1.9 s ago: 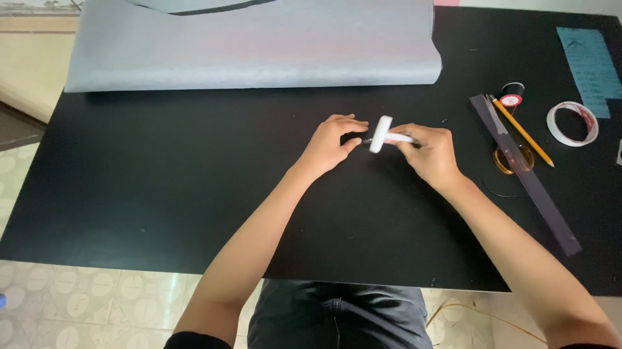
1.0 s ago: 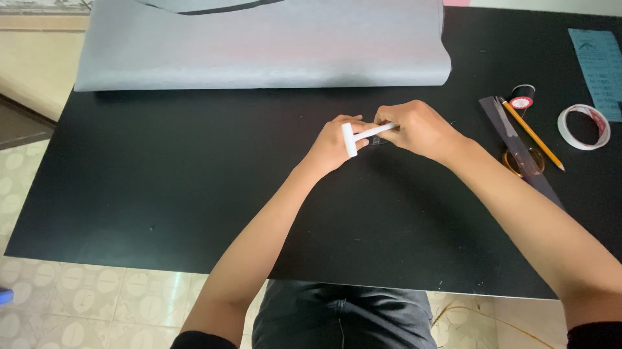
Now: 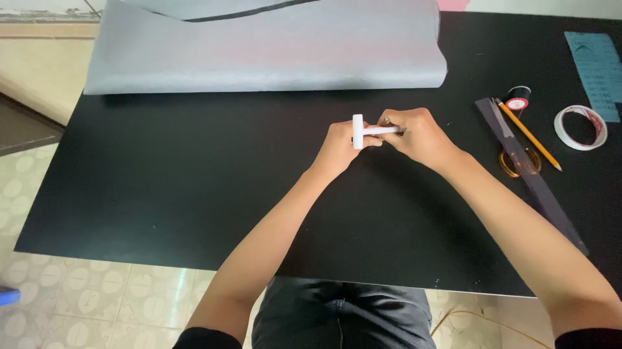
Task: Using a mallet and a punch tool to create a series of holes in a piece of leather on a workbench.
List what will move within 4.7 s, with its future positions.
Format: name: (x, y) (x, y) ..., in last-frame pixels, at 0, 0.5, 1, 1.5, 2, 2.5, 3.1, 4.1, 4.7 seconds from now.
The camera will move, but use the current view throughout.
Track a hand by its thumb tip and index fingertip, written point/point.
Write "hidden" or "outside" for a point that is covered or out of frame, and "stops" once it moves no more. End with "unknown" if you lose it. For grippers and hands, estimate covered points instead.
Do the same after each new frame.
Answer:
white mallet: (370, 131) (431, 101) (426, 110) (416, 117) (462, 85) (446, 97) (498, 83) (417, 115) (410, 124)
right hand: (379, 132)/(382, 133) (440, 129)/(428, 125) (444, 143)/(443, 125) (435, 148)/(429, 136) (452, 130)/(441, 125) (448, 148)/(432, 139) (474, 135)/(461, 145) (444, 159)/(433, 174) (421, 177)/(422, 188)

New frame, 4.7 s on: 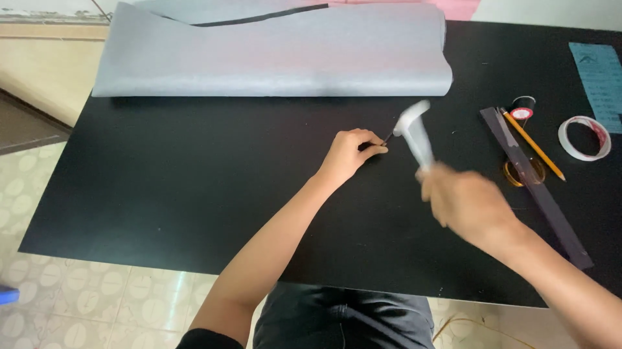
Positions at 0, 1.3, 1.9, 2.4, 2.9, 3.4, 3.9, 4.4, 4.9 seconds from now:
white mallet: (416, 133) (372, 128) (393, 123) (402, 122) (421, 127) (365, 153) (371, 142) (377, 136) (383, 135)
left hand: (386, 149)/(386, 146) (372, 144)/(378, 144) (371, 146)/(381, 142) (373, 147)/(382, 141) (371, 148)/(382, 140) (375, 149)/(378, 140) (376, 150)/(379, 139) (367, 149)/(374, 138) (386, 149)/(386, 140)
right hand: (426, 186)/(427, 197) (377, 130)/(380, 143) (393, 129)/(393, 142) (393, 128)/(396, 144) (402, 135)/(404, 140) (378, 146)/(382, 145) (383, 141)/(383, 137) (386, 139)/(386, 134) (387, 135)/(391, 143)

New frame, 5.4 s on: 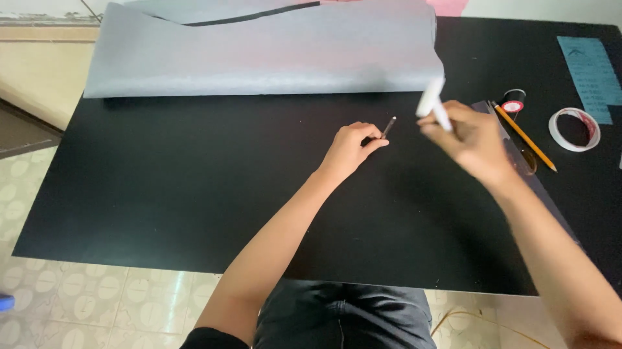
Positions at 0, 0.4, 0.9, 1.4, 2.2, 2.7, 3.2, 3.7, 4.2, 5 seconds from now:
white mallet: (436, 106) (436, 114) (425, 114) (460, 97) (412, 124) (431, 112) (422, 117) (490, 94) (416, 128) (413, 126)
right hand: (423, 126)/(421, 121) (450, 143)/(452, 130) (442, 156)/(434, 141) (453, 148)/(444, 144) (426, 167)/(427, 174) (432, 170)/(425, 171) (432, 170)/(427, 183) (461, 149)/(451, 160) (420, 165)/(425, 195) (424, 172)/(423, 189)

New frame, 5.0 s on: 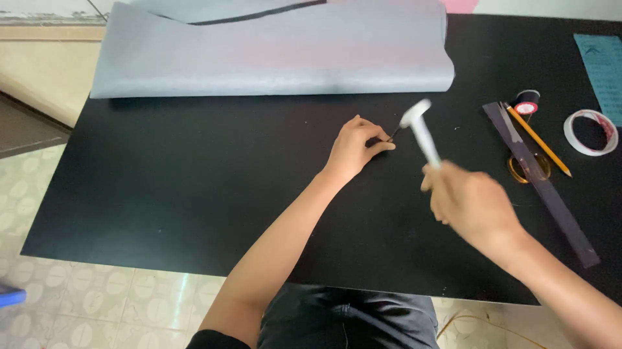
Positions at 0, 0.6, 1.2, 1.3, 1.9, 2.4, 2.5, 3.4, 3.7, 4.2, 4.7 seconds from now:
white mallet: (421, 129) (455, 98) (407, 124) (382, 134) (437, 131) (402, 170) (385, 175) (371, 144) (368, 141) (370, 138) (377, 130)
thin metal punch tool: (396, 133) (395, 130) (394, 137) (395, 138) (399, 139) (396, 147) (392, 152) hidden hidden (387, 141) (391, 138)
left hand: (394, 147)/(389, 142) (393, 145)/(388, 144) (373, 132)/(383, 114) (375, 139)/(384, 118) (378, 143)/(387, 119) (381, 143)/(386, 121) (380, 143)/(387, 123) (381, 145)/(386, 125) (380, 142)/(383, 126) (381, 143)/(385, 127) (379, 144)/(378, 127)
right hand: (431, 177)/(429, 194) (452, 130)/(443, 131) (408, 121)/(411, 139) (395, 122)/(396, 138) (422, 129)/(412, 137) (398, 146)/(394, 147) (391, 150)/(387, 150) (390, 136)/(391, 137) (390, 135)/(391, 135) (393, 134)/(394, 133) (392, 129)/(397, 130)

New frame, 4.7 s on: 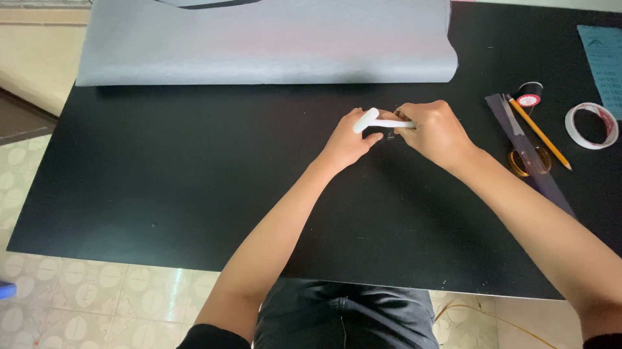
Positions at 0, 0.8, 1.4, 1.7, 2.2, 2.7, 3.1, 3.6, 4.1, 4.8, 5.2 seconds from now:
white mallet: (378, 122) (387, 121) (396, 123) (400, 118) (441, 119) (461, 94) (430, 114) (434, 111) (500, 81) (430, 117) (437, 105)
thin metal punch tool: (393, 131) (394, 130) (403, 130) (404, 123) stops
left hand: (380, 136)/(380, 119) (381, 136)/(381, 115) (401, 137)/(396, 135) (401, 133)/(396, 133) (399, 138)/(402, 133) stops
right hand: (394, 121)/(399, 122) (395, 118)/(399, 120) (397, 121)/(404, 127) (392, 128)/(400, 119) (464, 157)/(455, 148) (479, 136)/(474, 129) (453, 145)/(455, 149) (453, 152)/(457, 144) (502, 133)/(489, 127) (443, 157)/(455, 156) (456, 147)/(457, 145)

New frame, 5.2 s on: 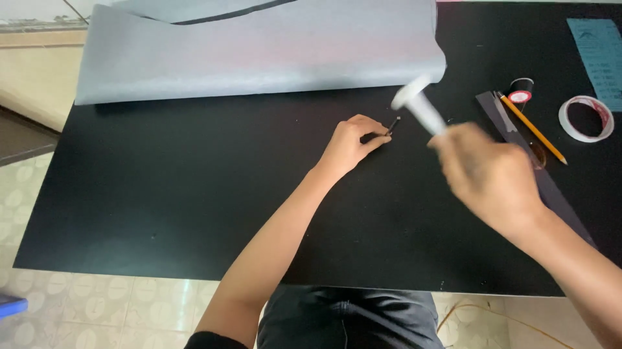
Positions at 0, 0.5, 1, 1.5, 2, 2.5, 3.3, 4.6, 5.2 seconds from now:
white mallet: (421, 106) (404, 136) (449, 97) (387, 111) (385, 115) (376, 119) (421, 123) (376, 122) (385, 115)
thin metal punch tool: (394, 125) (390, 130) (392, 125) (388, 132) (385, 134) (384, 133) (393, 136) (389, 133) (392, 130)
left hand: (389, 141)/(391, 132) (389, 142)/(391, 133) (389, 141)/(390, 133) (385, 139)/(385, 134) (347, 109)/(361, 93) (377, 135)/(386, 129) (379, 135)/(386, 130) (378, 136)/(378, 134) (387, 136)/(390, 128)
right hand: (442, 147)/(443, 144) (421, 168)/(433, 170) (448, 144)/(444, 141) (381, 125)/(388, 114) (384, 122)/(391, 129) (384, 121)/(386, 130) (409, 126)/(408, 132) (383, 122)/(390, 126) (389, 119)/(393, 126)

